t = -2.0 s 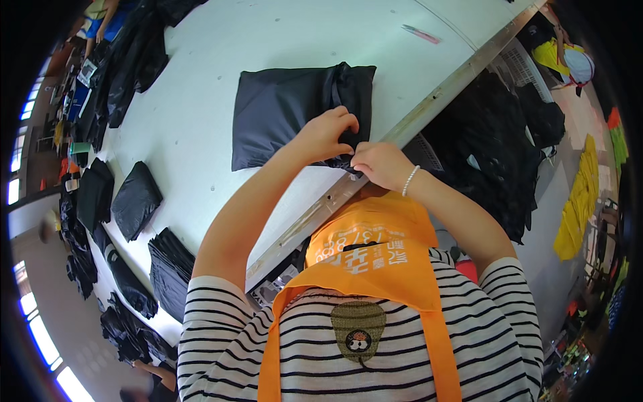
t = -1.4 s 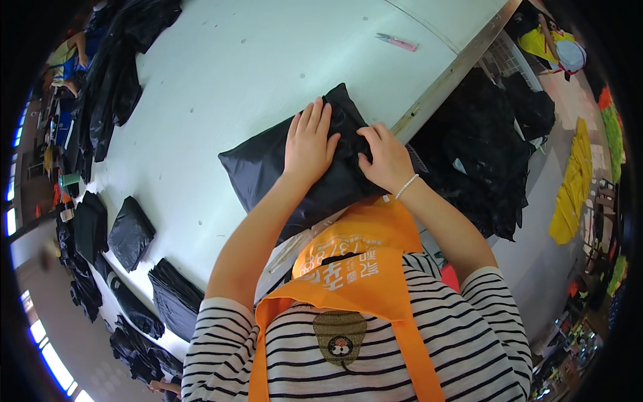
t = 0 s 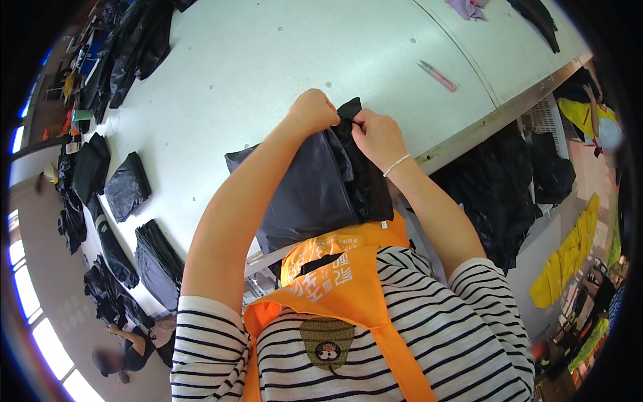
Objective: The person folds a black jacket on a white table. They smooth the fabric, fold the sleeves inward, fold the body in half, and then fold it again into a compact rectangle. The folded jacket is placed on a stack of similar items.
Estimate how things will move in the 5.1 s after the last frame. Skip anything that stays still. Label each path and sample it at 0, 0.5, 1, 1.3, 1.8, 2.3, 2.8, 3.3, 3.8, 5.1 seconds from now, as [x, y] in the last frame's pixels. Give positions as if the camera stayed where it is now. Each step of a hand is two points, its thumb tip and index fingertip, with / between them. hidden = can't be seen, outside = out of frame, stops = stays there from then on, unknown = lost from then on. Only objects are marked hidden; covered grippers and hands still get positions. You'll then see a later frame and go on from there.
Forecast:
black pouch with printed HIMALAYA label: [311, 181] [308, 177] [302, 175] [300, 171] [299, 176] [304, 177] [304, 176] [309, 180] [316, 178] [326, 166]
left hand: [330, 118]/[327, 116] [344, 159]/[343, 139] [346, 153]/[322, 107] [335, 144]/[306, 107] [327, 140]/[303, 109] [337, 124]/[310, 116] [338, 125]/[309, 119] [327, 122]/[319, 114] [315, 110]/[319, 117] [391, 235]/[390, 216]
right hand: [354, 124]/[358, 124] [343, 120]/[348, 122] [373, 166]/[370, 141] [338, 162]/[335, 153] [347, 144]/[346, 121] [330, 102]/[334, 100] [354, 131]/[352, 123] [333, 147]/[340, 138] [318, 110]/[322, 107] [433, 153]/[397, 159]

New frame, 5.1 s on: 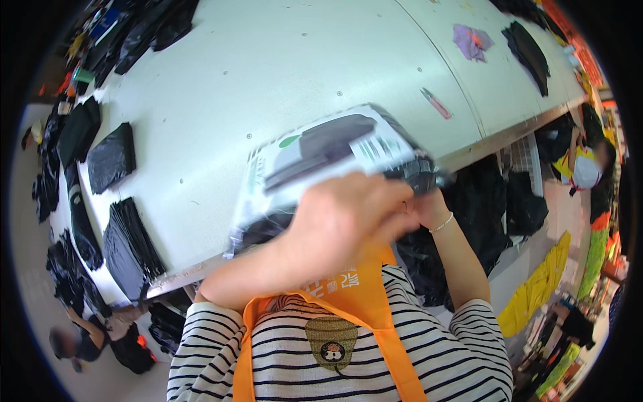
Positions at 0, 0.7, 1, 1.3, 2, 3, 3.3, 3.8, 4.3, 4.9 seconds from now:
black pouch with printed HIMALAYA label: [327, 166] [253, 250] [230, 331] [232, 270] stops
black hooded jacket: hidden hidden hidden hidden hidden [452, 233] [442, 241] [383, 343] [311, 383] [395, 333]
left hand: [399, 219]/[402, 199] [252, 293]/[228, 294] [247, 357]/[239, 360] [251, 340]/[254, 338] [382, 395]/[385, 380] [434, 254]/[435, 242] [433, 263]/[432, 246] [351, 358]/[344, 336] [267, 392]/[253, 372] [327, 327]/[321, 301]
right hand: [426, 164]/[392, 167] [299, 217]/[316, 210] [224, 299]/[225, 284] [198, 309]/[199, 296] [394, 280]/[396, 281] [448, 282]/[455, 268] [432, 347]/[426, 343] [465, 260]/[467, 255] [390, 379]/[363, 370] [489, 302]/[493, 294]

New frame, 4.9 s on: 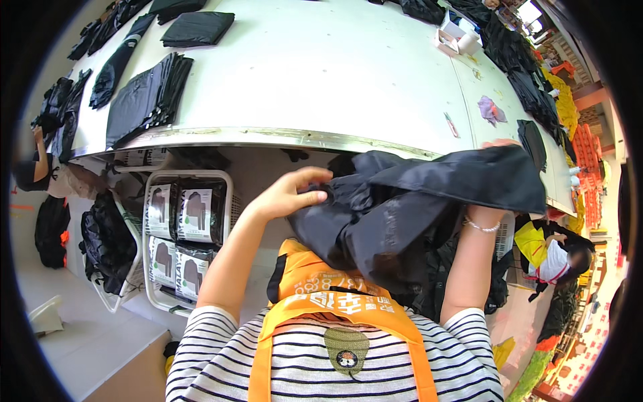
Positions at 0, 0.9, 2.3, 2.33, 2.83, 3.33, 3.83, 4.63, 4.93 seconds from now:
black hooded jacket: [402, 206] [438, 282] [328, 89] [328, 89] [322, 91] [314, 96] [330, 88] [332, 70] [323, 70]
left hand: [325, 198]/[329, 176] [316, 264]/[308, 245] [274, 36]/[266, 37] [275, 37]/[266, 36] [273, 104]/[262, 78] [249, 141]/[234, 118] [269, 108]/[265, 90] [316, 42]/[322, 38] [291, 57]/[283, 54]
right hand: [490, 150]/[491, 145] [606, 229]/[613, 226] [393, 53]/[401, 61] [392, 52]/[399, 60] [416, 160]/[413, 169] [366, 138]/[368, 140] [418, 108]/[426, 100] [321, 66]/[322, 77] [357, 87]/[352, 68]

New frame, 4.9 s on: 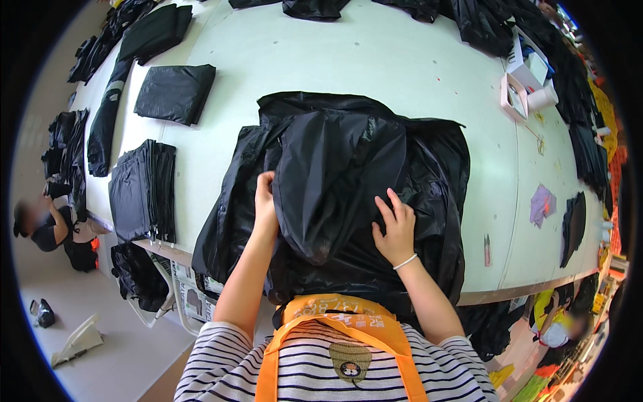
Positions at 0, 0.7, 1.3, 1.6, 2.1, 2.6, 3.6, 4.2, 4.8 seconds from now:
black hooded jacket: [337, 206] [347, 206] [348, 207] [350, 208] [356, 205] [359, 205] [373, 199] [378, 196] [341, 200]
left hand: [291, 184]/[281, 169] [280, 151]/[278, 131] [347, 200]/[346, 195] [350, 215]/[349, 209] [294, 140]/[288, 141] [313, 138]/[310, 132] [412, 186]/[407, 173] [422, 151]/[422, 148] [270, 126]/[268, 125]
right hand: [381, 225]/[378, 201] [431, 163]/[439, 153] [407, 187]/[407, 183] [366, 207]/[366, 204] [369, 194]/[369, 186] [364, 240]/[366, 232] [433, 190]/[438, 186] [419, 191]/[420, 183] [357, 199]/[357, 171]

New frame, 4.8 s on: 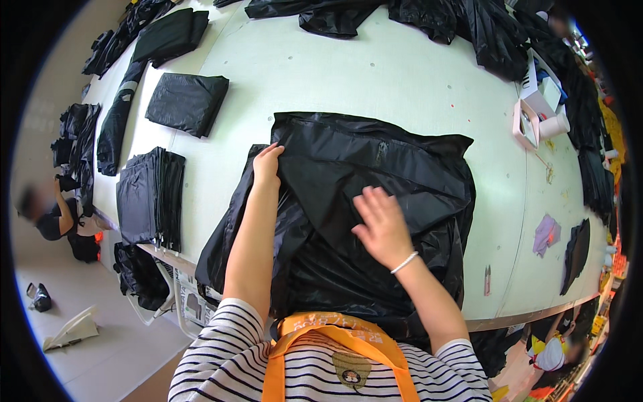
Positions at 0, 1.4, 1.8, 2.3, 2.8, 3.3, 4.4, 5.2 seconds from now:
black hooded jacket: [347, 226] [353, 223] [351, 226] [352, 224] [351, 222] [355, 221] [361, 214] [357, 214]
left hand: [280, 145]/[279, 144] [366, 206]/[377, 187] [363, 186]/[364, 183] [357, 205]/[357, 200] [360, 199]/[364, 189] [360, 185]/[363, 175] [362, 119]/[362, 117] [390, 164]/[388, 140]
right hand: [362, 228]/[364, 200] [385, 231]/[387, 207] [378, 200]/[386, 207] [368, 203]/[377, 196] [368, 189]/[376, 189] [368, 181]/[376, 178] [378, 145]/[378, 143] [396, 143]/[398, 141]

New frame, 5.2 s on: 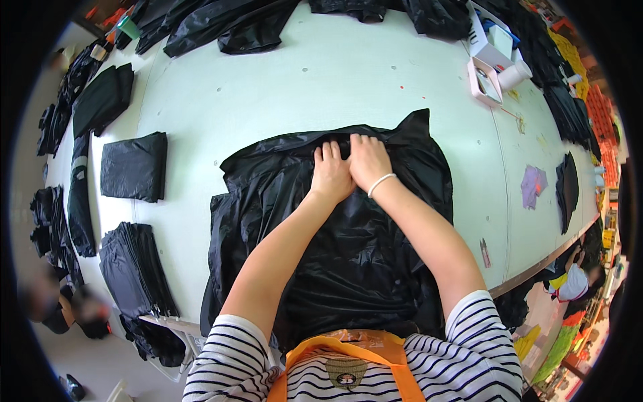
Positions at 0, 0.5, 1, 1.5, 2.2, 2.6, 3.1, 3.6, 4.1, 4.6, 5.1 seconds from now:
black hooded jacket: [334, 233] [342, 223] [343, 226] [340, 230] [343, 228] [345, 224] [339, 230] [341, 235] [347, 240] [341, 257] [292, 341]
pink thread snips: [484, 252] [484, 252] [484, 252] [484, 252] [484, 252] [484, 252] [482, 254] [479, 256] [477, 258] [480, 251] [222, 355]
left hand: [353, 171]/[343, 147] [374, 149]/[369, 137] [382, 134]/[369, 138] [369, 133]/[368, 135] [370, 128]/[362, 133] [367, 124]/[358, 129] [362, 125]/[353, 131] [277, 147]/[268, 149] [254, 195]/[244, 201] [258, 218]/[253, 207] [259, 309]/[256, 289]
right hand: [353, 148]/[355, 144] [390, 142]/[387, 133] [384, 136]/[386, 133] [385, 137]/[386, 130] [390, 136]/[387, 133] [391, 132]/[386, 127] [383, 131]/[382, 131] [392, 130]/[392, 127] [475, 252]/[481, 246] [471, 234]/[477, 228] [249, 303]/[244, 299]

